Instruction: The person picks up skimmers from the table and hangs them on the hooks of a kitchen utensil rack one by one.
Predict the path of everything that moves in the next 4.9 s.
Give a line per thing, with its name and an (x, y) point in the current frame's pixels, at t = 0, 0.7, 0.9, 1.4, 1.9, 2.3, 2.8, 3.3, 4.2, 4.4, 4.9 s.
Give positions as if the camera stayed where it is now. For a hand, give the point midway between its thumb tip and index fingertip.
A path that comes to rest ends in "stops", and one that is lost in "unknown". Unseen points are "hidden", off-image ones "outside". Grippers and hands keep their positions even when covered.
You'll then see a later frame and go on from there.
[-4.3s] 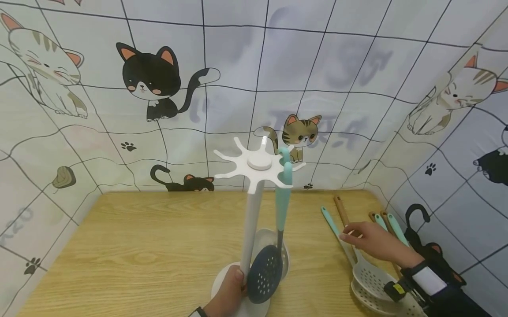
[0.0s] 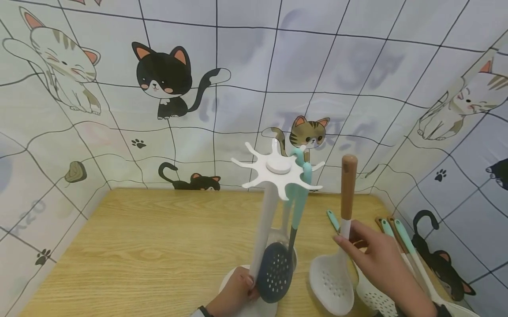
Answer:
white skimmer with wooden handle: (344, 234) (331, 237) (332, 237) (340, 232) (344, 234) (338, 239) (340, 241) (340, 240) (336, 239) stops
right hand: (339, 237) (324, 238) (324, 237) (333, 226) (339, 227) (333, 235) (335, 236) (336, 237) (332, 237) stops

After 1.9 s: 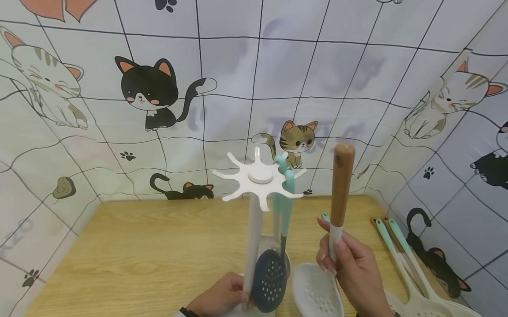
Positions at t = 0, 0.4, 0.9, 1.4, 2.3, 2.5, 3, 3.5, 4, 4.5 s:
white rotating utensil rack: (254, 231) (253, 231) (254, 229) (256, 228) (263, 227) (264, 227) (267, 228) (269, 229) (269, 228) (267, 226)
white skimmer with wooden handle: (335, 236) (330, 242) (331, 243) (331, 243) (328, 242) (327, 242) (324, 242) (322, 242) (315, 242) (308, 240)
left hand: (255, 298) (255, 301) (260, 295) (264, 291) (268, 291) (269, 291) (271, 292) (274, 292) (274, 290) (273, 286)
right hand: (329, 230) (323, 238) (326, 239) (326, 240) (323, 240) (321, 240) (320, 240) (317, 240) (310, 241) (303, 239)

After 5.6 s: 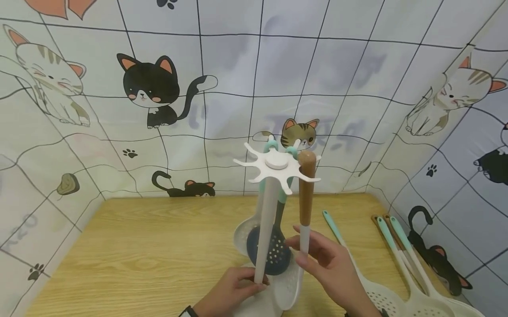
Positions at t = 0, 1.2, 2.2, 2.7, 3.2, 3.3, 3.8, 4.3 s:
white skimmer with teal handle: (344, 245) (344, 245) (348, 255) (348, 255) (348, 255) (347, 255) (347, 255) (343, 249)
right hand: (299, 240) (347, 250) (350, 255) (352, 257) (350, 258) (350, 257) (346, 255) (339, 243)

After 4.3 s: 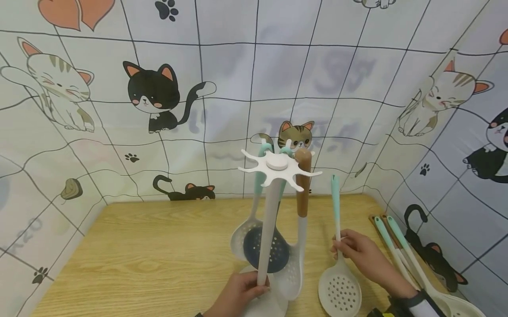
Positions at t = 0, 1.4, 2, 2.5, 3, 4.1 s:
white skimmer with teal handle: (339, 245) (326, 221) (325, 222) (323, 223) (321, 226) (306, 232)
right hand: (337, 241) (324, 225) (322, 228) (322, 229) (321, 231) (306, 239)

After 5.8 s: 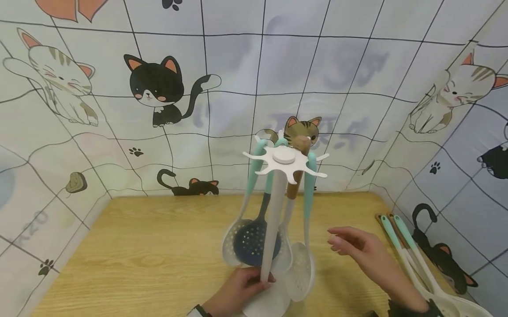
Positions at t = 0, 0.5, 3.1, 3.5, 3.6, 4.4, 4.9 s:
white skimmer with teal handle: (406, 264) (406, 264) hidden (397, 255) (396, 254) (366, 250) (353, 248)
right hand: (335, 234) (365, 237) unknown

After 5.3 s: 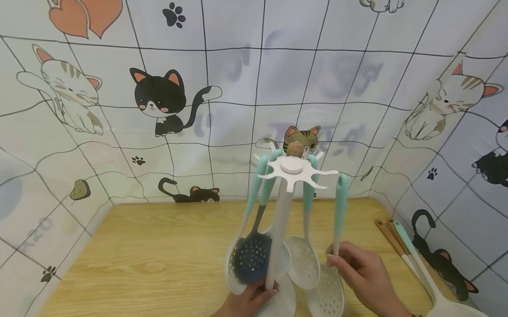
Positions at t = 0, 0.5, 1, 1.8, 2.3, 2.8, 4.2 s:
white skimmer with teal handle: (336, 249) (339, 250) (334, 246) (325, 244) (318, 246) stops
right hand: (334, 258) (334, 258) (328, 255) (318, 255) (313, 257) (312, 263) (321, 272)

